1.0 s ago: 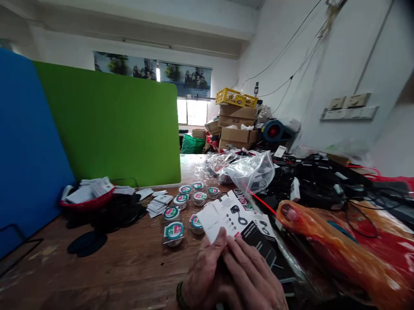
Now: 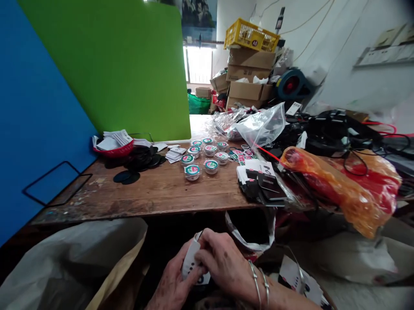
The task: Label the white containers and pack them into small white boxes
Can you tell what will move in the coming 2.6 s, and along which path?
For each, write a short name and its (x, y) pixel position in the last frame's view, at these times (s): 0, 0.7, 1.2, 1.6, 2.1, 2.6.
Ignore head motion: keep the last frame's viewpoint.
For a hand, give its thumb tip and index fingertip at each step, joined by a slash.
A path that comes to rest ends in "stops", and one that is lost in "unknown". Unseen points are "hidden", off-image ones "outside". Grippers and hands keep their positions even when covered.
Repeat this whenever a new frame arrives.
small white and black box: (195, 260) (191, 243) (180, 272) (182, 266) (180, 276) (183, 275)
left hand: (202, 262)/(201, 238) (194, 258)/(186, 230) (174, 250)/(177, 247) (171, 255)/(166, 251) (181, 259)/(180, 251) (178, 258)/(176, 255)
right hand: (205, 250)/(204, 253) (192, 249)/(196, 262) (190, 261)/(185, 255) (192, 246)/(188, 235) (187, 264)/(185, 267) (189, 256)/(186, 265)

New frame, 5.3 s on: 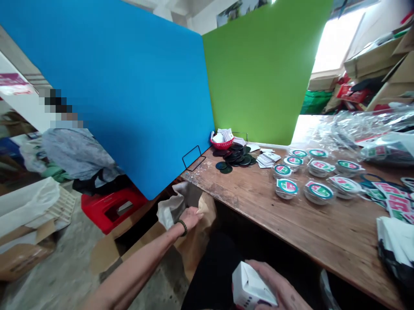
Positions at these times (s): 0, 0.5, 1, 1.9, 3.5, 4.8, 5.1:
small white and black box: (252, 288) (243, 265) (273, 240) (240, 193) (254, 206) hidden (204, 163)
round white container with green label: (287, 188) (287, 188) (287, 188) (282, 183) (264, 196) hidden hidden
brown paper sack with white lining: (186, 218) (195, 215) (198, 209) stops
left hand: (202, 215)/(199, 222) (206, 200)/(207, 197) (244, 234)/(264, 218) (231, 187)/(234, 175) (243, 211)/(255, 187) unknown
right hand: outside/(243, 265) (241, 278)/(236, 241) (275, 209)/(253, 223) (285, 193)/(285, 183) (270, 209)/(259, 192) outside outside

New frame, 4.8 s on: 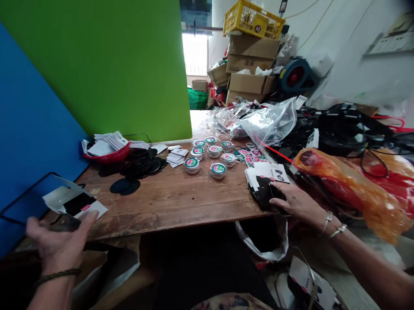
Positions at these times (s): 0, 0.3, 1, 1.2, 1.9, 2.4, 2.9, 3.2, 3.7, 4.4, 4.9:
small white and black box: (270, 181) (271, 182) (272, 175) (247, 182) (213, 243) (215, 254) (218, 280) (209, 297) (209, 293) (206, 299) (206, 307)
right hand: (272, 199)/(269, 184) (275, 200)/(271, 184) (288, 188)/(277, 185) (259, 208)/(255, 183) (227, 225)/(219, 203) (226, 247)/(230, 242) (222, 274)/(217, 282) (217, 274)/(217, 271) (213, 290)/(220, 292) (212, 271)/(207, 255) (201, 280)/(213, 290)

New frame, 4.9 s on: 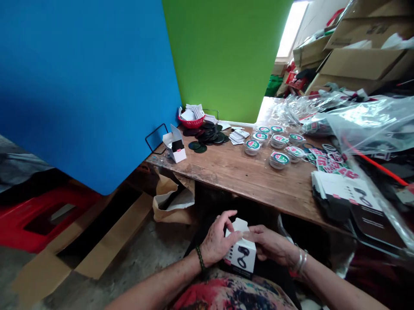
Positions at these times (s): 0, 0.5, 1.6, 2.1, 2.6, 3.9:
small white and black box: (241, 248) (239, 246) (242, 172) (235, 169) (241, 169) (236, 172)
round white container with green label: (279, 159) (279, 159) (279, 159) (273, 156) (270, 163) hidden
left hand: (240, 232)/(238, 215) (236, 231)/(234, 228) (235, 187)/(229, 152) (226, 183)/(234, 161) (233, 183)/(239, 163) (239, 189)/(232, 163)
right hand: (241, 230)/(246, 244) (244, 229)/(244, 238) (257, 173)/(250, 174) (272, 166)/(271, 148) (269, 171)/(266, 157) (242, 174)/(240, 149)

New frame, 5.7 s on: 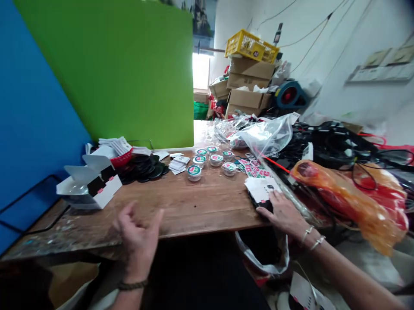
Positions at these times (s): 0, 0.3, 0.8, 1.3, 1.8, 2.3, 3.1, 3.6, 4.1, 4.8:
small white and black box: (265, 195) (270, 194) (226, 210) (217, 221) (219, 226) (242, 249) outside outside outside outside
left hand: (161, 209)/(136, 203) (230, 222)/(227, 217) (224, 213)/(225, 211) (214, 213)/(217, 213) (213, 206)/(213, 205) (227, 237)/(225, 221) (207, 305)/(203, 293) (201, 299)/(203, 304) (202, 302)/outside (198, 303)/(193, 266)
right hand: (260, 206)/(270, 193) (268, 201)/(267, 204) (233, 227)/(226, 206) (224, 212)/(217, 194) (228, 209)/(232, 203) (243, 245)/(241, 238) outside (218, 296)/(213, 275) (212, 300)/(218, 309) (217, 290)/(208, 273)

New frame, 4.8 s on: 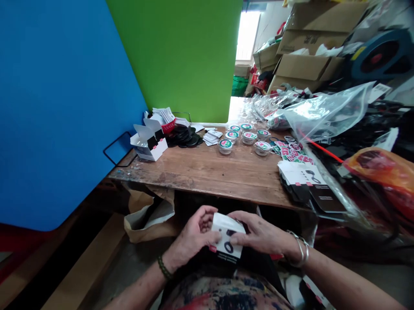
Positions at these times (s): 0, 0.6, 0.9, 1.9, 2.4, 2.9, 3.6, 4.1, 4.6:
small white and black box: (227, 238) (192, 167) (196, 169) (206, 178) (194, 172) (136, 150) (140, 151) stops
small white and black box: (309, 182) (309, 182) (309, 182) (309, 182) (309, 182) (270, 186) (217, 191) (231, 215) (231, 234)
round white container with green label: (225, 146) (225, 146) (223, 147) (211, 173) hidden hidden hidden hidden hidden
left hand: (217, 233)/(215, 212) (189, 180)/(187, 153) (193, 183)/(194, 158) (205, 195)/(205, 165) (195, 186)/(182, 162) (154, 156)/(126, 149) (210, 192)/(216, 184) (224, 209)/(226, 204) (239, 240)/(239, 227)
right hand: (233, 232)/(227, 221) (225, 155)/(224, 141) (224, 158)/(220, 142) (218, 188)/(204, 163) (215, 176)/(211, 147) unknown

